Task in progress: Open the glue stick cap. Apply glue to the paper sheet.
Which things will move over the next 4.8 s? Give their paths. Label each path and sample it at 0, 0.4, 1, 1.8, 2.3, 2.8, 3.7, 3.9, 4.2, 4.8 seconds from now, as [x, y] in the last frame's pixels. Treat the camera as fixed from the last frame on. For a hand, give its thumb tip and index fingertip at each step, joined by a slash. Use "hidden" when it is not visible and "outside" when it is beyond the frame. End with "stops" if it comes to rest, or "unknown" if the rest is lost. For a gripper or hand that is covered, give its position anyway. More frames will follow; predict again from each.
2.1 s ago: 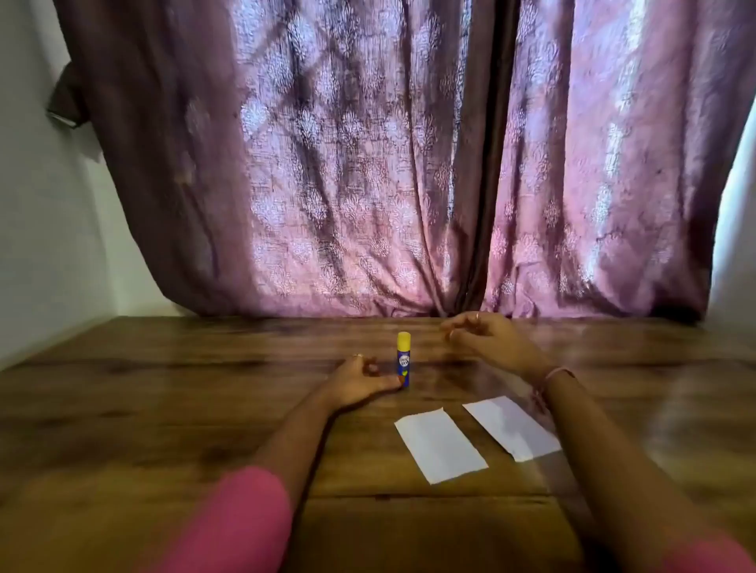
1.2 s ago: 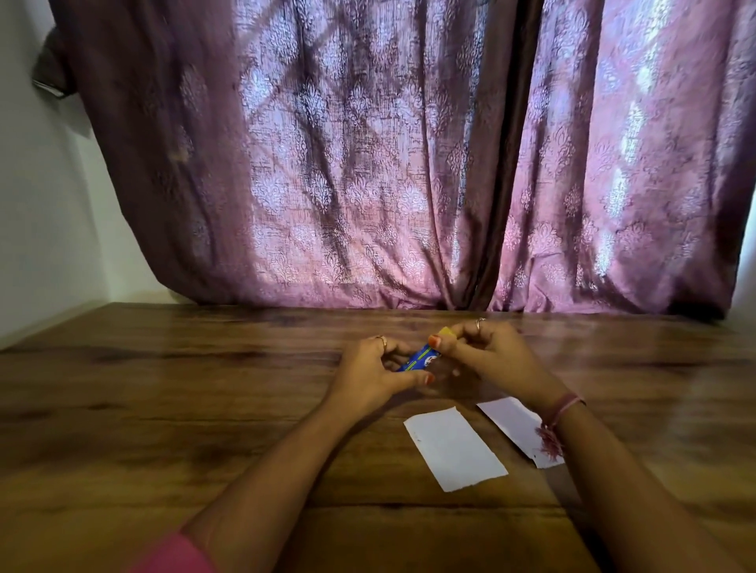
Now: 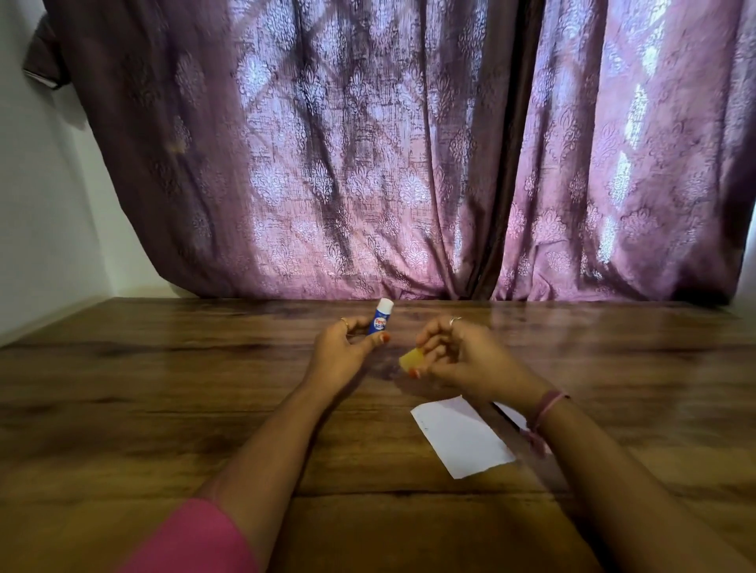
blue glue stick: [378, 324] [369, 317] [394, 302] [403, 311] stops
yellow glue stick cap: [411, 360] [370, 409] stops
left hand: [387, 337]/[378, 322] [380, 328]/[371, 317] [410, 313]/[407, 308] [418, 326]/[412, 317] stops
right hand: [415, 373]/[415, 347] [374, 418]/[367, 393] [387, 348]/[405, 333] [399, 343]/[386, 339] [390, 346]/[393, 349] [400, 338]/[386, 341] [397, 339]/[386, 345] [391, 348]/[393, 348] [393, 342]/[391, 344] [390, 349]/[390, 346]

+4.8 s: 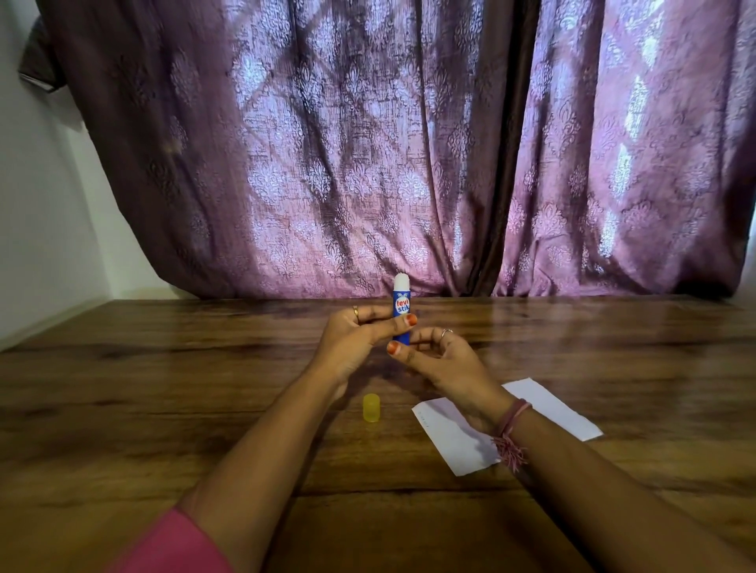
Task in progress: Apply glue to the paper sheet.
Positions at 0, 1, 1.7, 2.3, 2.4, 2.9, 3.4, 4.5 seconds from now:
blue glue stick: [402, 310] [406, 311] [478, 303] [542, 350] [535, 357] [542, 352] [512, 370] [495, 392]
white paper sheet: [457, 437] [457, 437] [457, 437] [473, 452] [478, 464] [475, 468] [468, 464] [468, 465]
left hand: [418, 323]/[409, 317] [421, 326]/[413, 318] [423, 358]/[428, 361] [458, 434]/[452, 403] [462, 447]/[457, 413] [464, 445]/[470, 417] [459, 450]/[464, 419] [458, 451]/[461, 421]
right hand: [391, 348]/[391, 345] [403, 344]/[405, 317] [497, 312]/[489, 304] [558, 346]/[530, 335] [543, 352]/[521, 345] [531, 351]/[523, 355] [502, 383]/[489, 372] [479, 400]/[480, 395]

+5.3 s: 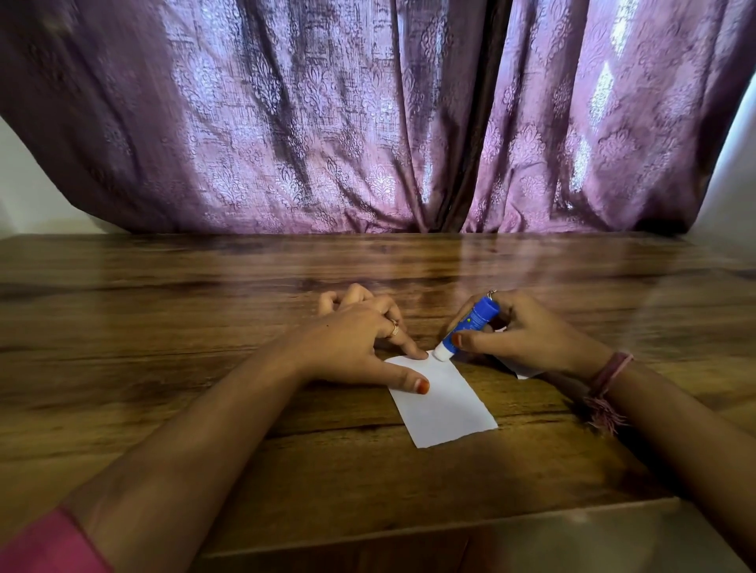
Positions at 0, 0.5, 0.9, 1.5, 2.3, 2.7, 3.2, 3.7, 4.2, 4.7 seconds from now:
blue glue stick: [468, 328] [468, 326] [471, 333] [474, 334] [481, 347] [485, 352] [490, 358] [497, 371] [498, 370] [554, 335]
right hand: [453, 336]/[453, 331] [454, 335]/[455, 330] [453, 342]/[453, 337] [455, 343]/[453, 342] [471, 357]/[463, 360] [477, 364]/[464, 365] [483, 371]/[468, 369] [489, 386]/[478, 386] [490, 387]/[479, 383] [540, 346]/[524, 348]

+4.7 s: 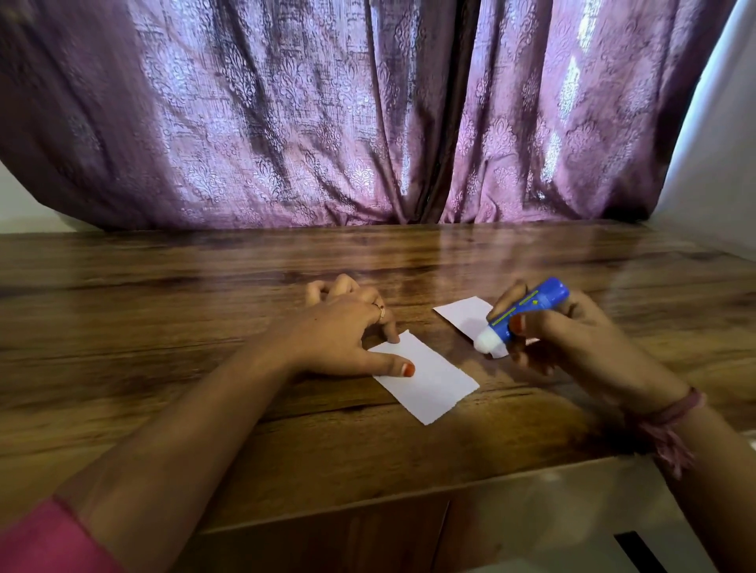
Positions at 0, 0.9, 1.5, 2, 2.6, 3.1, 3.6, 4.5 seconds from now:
blue glue stick: [522, 314] [507, 345] [499, 349] [499, 350] [490, 360] [480, 378] [478, 379] [520, 338]
left hand: [414, 365]/[399, 342] [421, 363]/[434, 356] [425, 377]/[432, 360] [426, 376]/[430, 360] [426, 376]/[429, 359] [425, 376]/[429, 359] [425, 376]/[431, 358] [433, 379]/[427, 358]
right hand: [510, 325]/[495, 327] [484, 347]/[487, 353] [478, 359]/[484, 364] [475, 356]/[488, 366] [474, 371]/[468, 370] [463, 392]/[465, 389] [462, 391]/[460, 388] [504, 341]/[504, 364]

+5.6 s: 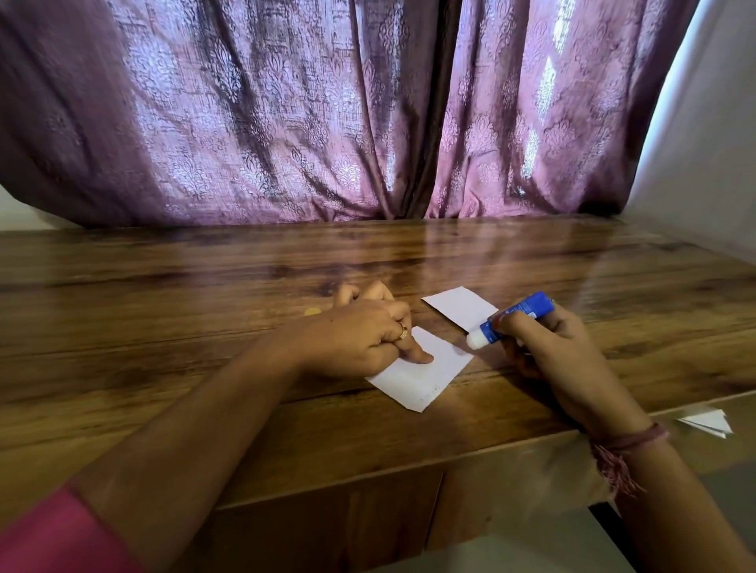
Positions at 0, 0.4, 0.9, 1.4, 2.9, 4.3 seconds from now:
blue glue stick: [510, 320] [507, 323] [498, 328] [495, 331] [474, 356] [459, 377]
left hand: [403, 339]/[439, 354] [426, 358]/[440, 348] stops
right hand: [494, 318]/[500, 333] [487, 321]/[484, 332] [478, 329]/[479, 338] [476, 334]/[476, 337] [457, 364]/[457, 362] [444, 390]/[437, 378]

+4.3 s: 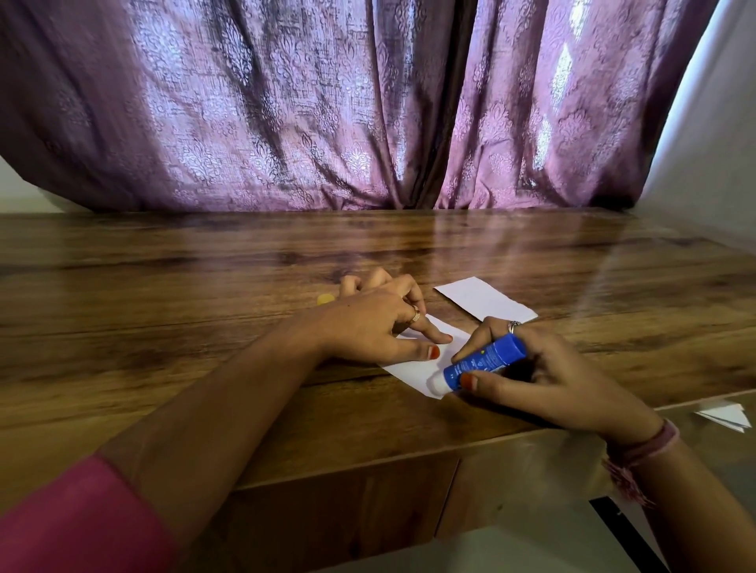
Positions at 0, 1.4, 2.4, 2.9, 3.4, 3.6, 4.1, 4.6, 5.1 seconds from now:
blue glue stick: [477, 364] [541, 301] [522, 316] [514, 321] [515, 326] [515, 327] [510, 330] [507, 348] [508, 337]
white paper sheet: [429, 356] [434, 358] [445, 353] stops
left hand: [440, 347]/[451, 339] [448, 330]/[441, 333] [446, 344]/[454, 341] stops
right hand: [463, 377]/[454, 365] [528, 298]/[534, 328] [499, 315]/[501, 321] [495, 324]/[492, 325] [489, 332]/[496, 330] [490, 330]/[499, 335] [492, 335]/[495, 342] [487, 351]/[494, 362] [485, 339]/[496, 352]

